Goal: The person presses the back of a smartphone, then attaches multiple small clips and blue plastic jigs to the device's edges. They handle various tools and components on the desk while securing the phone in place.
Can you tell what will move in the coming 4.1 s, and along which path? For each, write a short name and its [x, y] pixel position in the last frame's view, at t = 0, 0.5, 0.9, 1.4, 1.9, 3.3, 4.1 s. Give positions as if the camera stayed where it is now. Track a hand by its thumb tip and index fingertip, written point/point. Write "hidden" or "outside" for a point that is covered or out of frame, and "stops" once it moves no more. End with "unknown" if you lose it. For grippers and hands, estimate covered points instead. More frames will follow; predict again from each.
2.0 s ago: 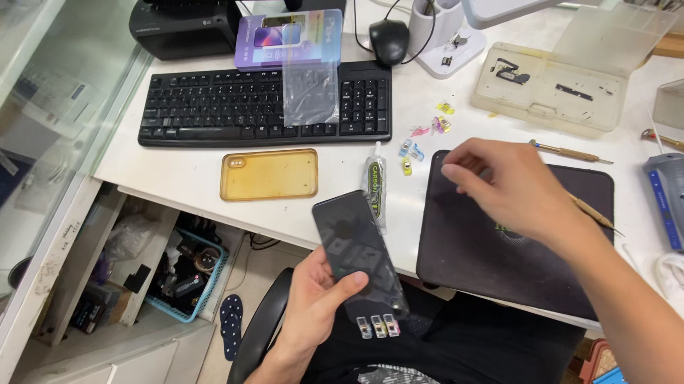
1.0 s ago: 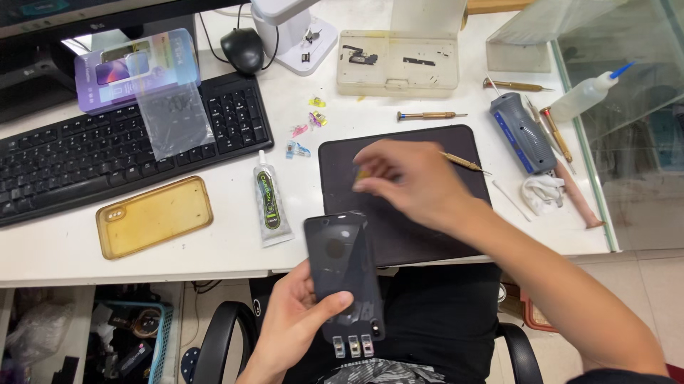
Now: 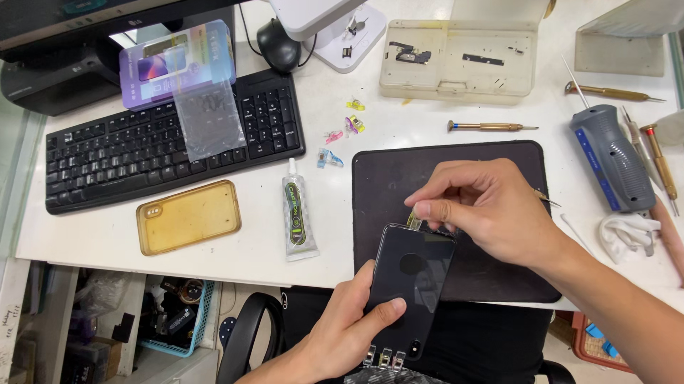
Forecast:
black smartphone: [408, 290] [410, 303] [402, 321] [406, 320] [424, 325] [403, 297] [399, 289]
small yellow clip: [415, 221] [442, 215] [485, 261] hidden hidden [479, 210] [453, 223]
left hand: [401, 300]/[404, 276] [398, 320]/[400, 291] [395, 336]/[392, 305] [397, 336]/[394, 311] [396, 327]/[401, 314] [404, 258]/[378, 277] [401, 245]/[374, 271]
right hand: [422, 208]/[414, 207] [451, 211]/[432, 200] [475, 271]/[449, 271] [454, 303]/[442, 294] [468, 311]/[451, 301] [473, 219]/[459, 202] [466, 227]/[456, 211]

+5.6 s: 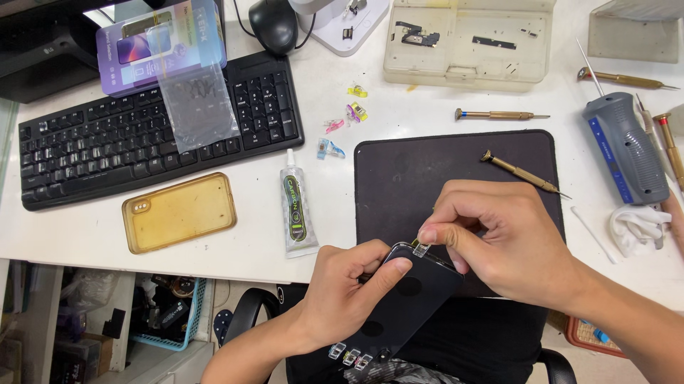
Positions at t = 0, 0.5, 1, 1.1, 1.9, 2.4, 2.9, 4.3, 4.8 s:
black smartphone: [404, 299] [410, 308] [421, 329] [434, 323] [437, 331] [443, 331] [444, 334] [419, 314] [417, 311]
small yellow clip: [420, 247] [420, 271] [436, 334] [443, 342] [457, 366] [457, 370] [466, 381] [432, 264] [428, 258]
left hand: [405, 263]/[385, 281] [409, 291]/[394, 292] [426, 339]/[406, 313] [425, 348]/[406, 314] [423, 361]/[413, 326] [422, 345]/[420, 324] [418, 344]/[424, 324] [418, 276]/[413, 284] [413, 268]/[406, 285]
right hand: [430, 231]/[436, 242] [431, 259]/[435, 257] [468, 361]/[451, 330] [471, 378]/[460, 346] [477, 383]/[476, 360] [470, 380]/[481, 364] outside/[491, 373] [442, 262]/[443, 257] [435, 249]/[440, 258]

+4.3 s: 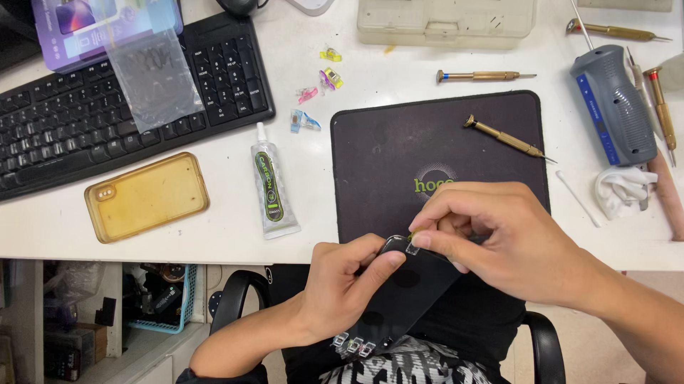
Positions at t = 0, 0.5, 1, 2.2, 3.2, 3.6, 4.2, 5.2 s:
black smartphone: [401, 295] [399, 294] [397, 296] [358, 300] [384, 301] [391, 312] [402, 312] [406, 312]
small yellow clip: [413, 245] [408, 239] [404, 238] [349, 242] [381, 296] [386, 316] [401, 350] [416, 343]
small blue clip: [311, 123] [311, 123] [311, 123] [302, 113] [410, 288] [435, 299] [452, 330] [436, 324]
left hand: [399, 257]/[394, 264] [393, 249]/[387, 267] [390, 248]/[379, 274] [358, 277]/[353, 265] [395, 318]/[371, 290] [400, 332]/[376, 299] [390, 312]/[381, 307] [387, 322]/[382, 304]
right hand: [423, 243]/[424, 237] [415, 229]/[420, 238] [412, 231]/[406, 229] [304, 128]/[303, 105] [439, 300]/[413, 256] [460, 301]/[444, 276] [490, 360]/[460, 331] [458, 356]/[465, 336]

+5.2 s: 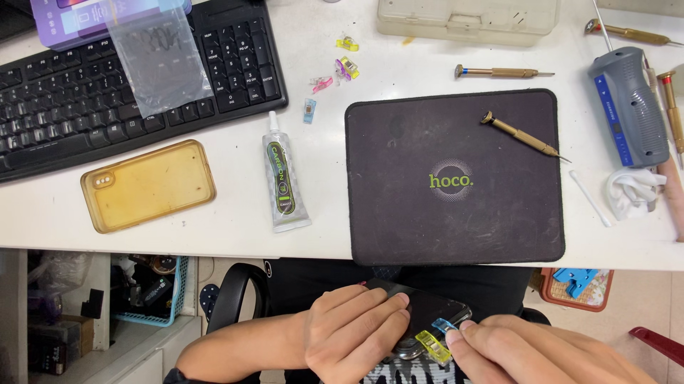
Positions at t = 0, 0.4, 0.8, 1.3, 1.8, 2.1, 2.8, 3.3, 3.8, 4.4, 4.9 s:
black smartphone: [422, 315] [400, 310] [408, 313] [402, 310] [402, 308] [400, 306] [398, 306] [381, 300] [368, 296] [377, 296] [375, 293]
small yellow clip: [433, 347] [422, 301] [412, 263] [407, 254] [404, 249] [403, 247] [398, 248] [372, 228] [356, 226] [368, 237] [368, 229]
small blue clip: [444, 326] [436, 315] [430, 273] [426, 260] [422, 260] [423, 256] [418, 255] [392, 232] [376, 229] [389, 241] [388, 232]
small blue clip: [309, 110] [309, 110] [309, 110] [309, 110] [309, 110] [309, 110] [309, 110] [309, 110] [335, 129] [442, 225] [449, 191]
left hand: [402, 325]/[398, 306] [426, 328]/[402, 302] [414, 294]/[400, 286] [411, 284]/[397, 283] [408, 278]/[391, 282] [407, 276]/[391, 281] [405, 278]/[391, 280] [384, 256]/[381, 257] [371, 254]/[369, 255] [381, 262]/[367, 269] [379, 256]/[376, 255]
right hand: [465, 359]/[472, 339] [460, 317]/[451, 303] [440, 279]/[434, 273] [434, 272]/[432, 264] [426, 260]/[426, 258] [427, 261]/[425, 260] [427, 268]/[429, 263] [356, 116]/[354, 99] [350, 138]/[343, 121] [471, 239]/[453, 215] [474, 199]/[466, 186]

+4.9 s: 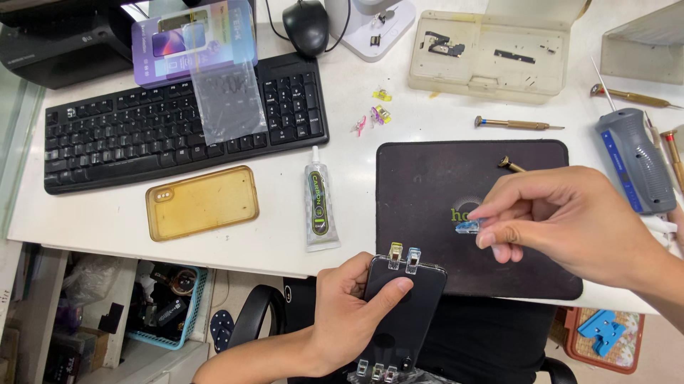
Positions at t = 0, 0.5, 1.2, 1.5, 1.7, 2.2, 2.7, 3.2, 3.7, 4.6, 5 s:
black smartphone: [399, 315] [396, 313] [376, 305] [385, 310] [393, 312] [397, 314] [398, 315] [399, 316] [408, 322] [423, 333] [415, 336]
small yellow clip: [394, 255] [393, 255] [366, 243] [376, 249] [388, 257] [393, 260] [394, 261] [393, 261] [399, 286] [420, 377] outside
small blue clip: [413, 259] [410, 260] [383, 246] [394, 254] [406, 261] [411, 264] [412, 265] [411, 264] [420, 290] [440, 370] [442, 380]
small blue clip: [468, 226] [464, 250] [427, 249] [430, 257] [461, 245] [445, 252] [434, 265] [431, 264] [441, 288] [455, 348] [463, 369]
left hand: [404, 280]/[401, 280] [403, 281]/[401, 279] [379, 268]/[379, 267] [389, 274]/[383, 279] [398, 280]/[383, 292] [403, 284]/[386, 295] [404, 283]/[383, 296] [404, 284]/[388, 295] [413, 307]/[398, 295] [410, 351]/[406, 334] [402, 345]/[407, 344]
right hand: [491, 234]/[484, 223] [493, 254]/[475, 243] [431, 280]/[426, 237] [432, 268]/[425, 245] [466, 262]/[459, 240] [455, 251]/[448, 248] [442, 259]/[437, 260] [440, 260]/[432, 259] [450, 286]/[444, 279] [456, 378]/[436, 344] outside/[474, 371]

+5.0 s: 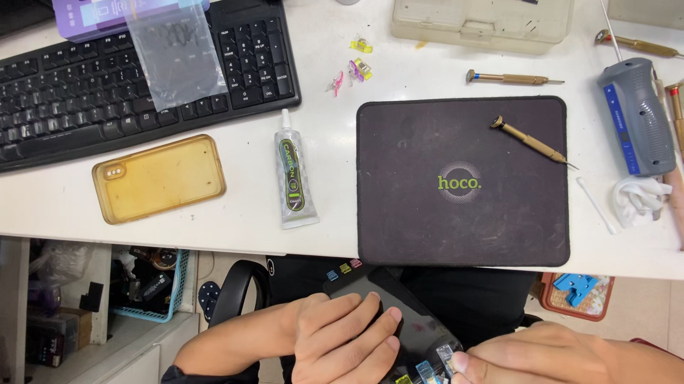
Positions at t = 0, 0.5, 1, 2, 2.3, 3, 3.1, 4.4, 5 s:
black smartphone: [398, 325] [408, 330] [400, 316] [385, 296] [379, 301] [420, 315] [434, 324] [489, 351] [479, 344]
small yellow clip: [404, 380] [402, 374] [395, 315] [370, 229] [357, 220] [434, 228] [451, 236] [478, 276] [462, 278]
small blue clip: [426, 372] [426, 368] [418, 315] [390, 233] [377, 221] [442, 233] [459, 242] [498, 282] [483, 283]
small blue clip: [448, 357] [444, 351] [444, 317] [414, 235] [399, 222] [458, 235] [473, 245] [523, 284] [508, 284]
blue plastic jig: [576, 287] [576, 287] [576, 287] [576, 287] [576, 287] [576, 287] [580, 304] [575, 347] [512, 326]
left hand: [383, 335]/[389, 334] [392, 342]/[390, 325] [412, 334]/[391, 304] [385, 257]/[386, 248] [373, 246]/[382, 241] [437, 264]/[438, 248] [452, 270]/[451, 254] [499, 320]/[493, 304] [487, 316]/[478, 306]
right hand: outside/[460, 356] [457, 380]/[456, 356] [443, 325]/[445, 293] [437, 237]/[414, 213] [458, 264]/[438, 242] [599, 322]/[602, 313] [589, 323]/[607, 312] outside/[656, 341] [553, 352]/[568, 326]

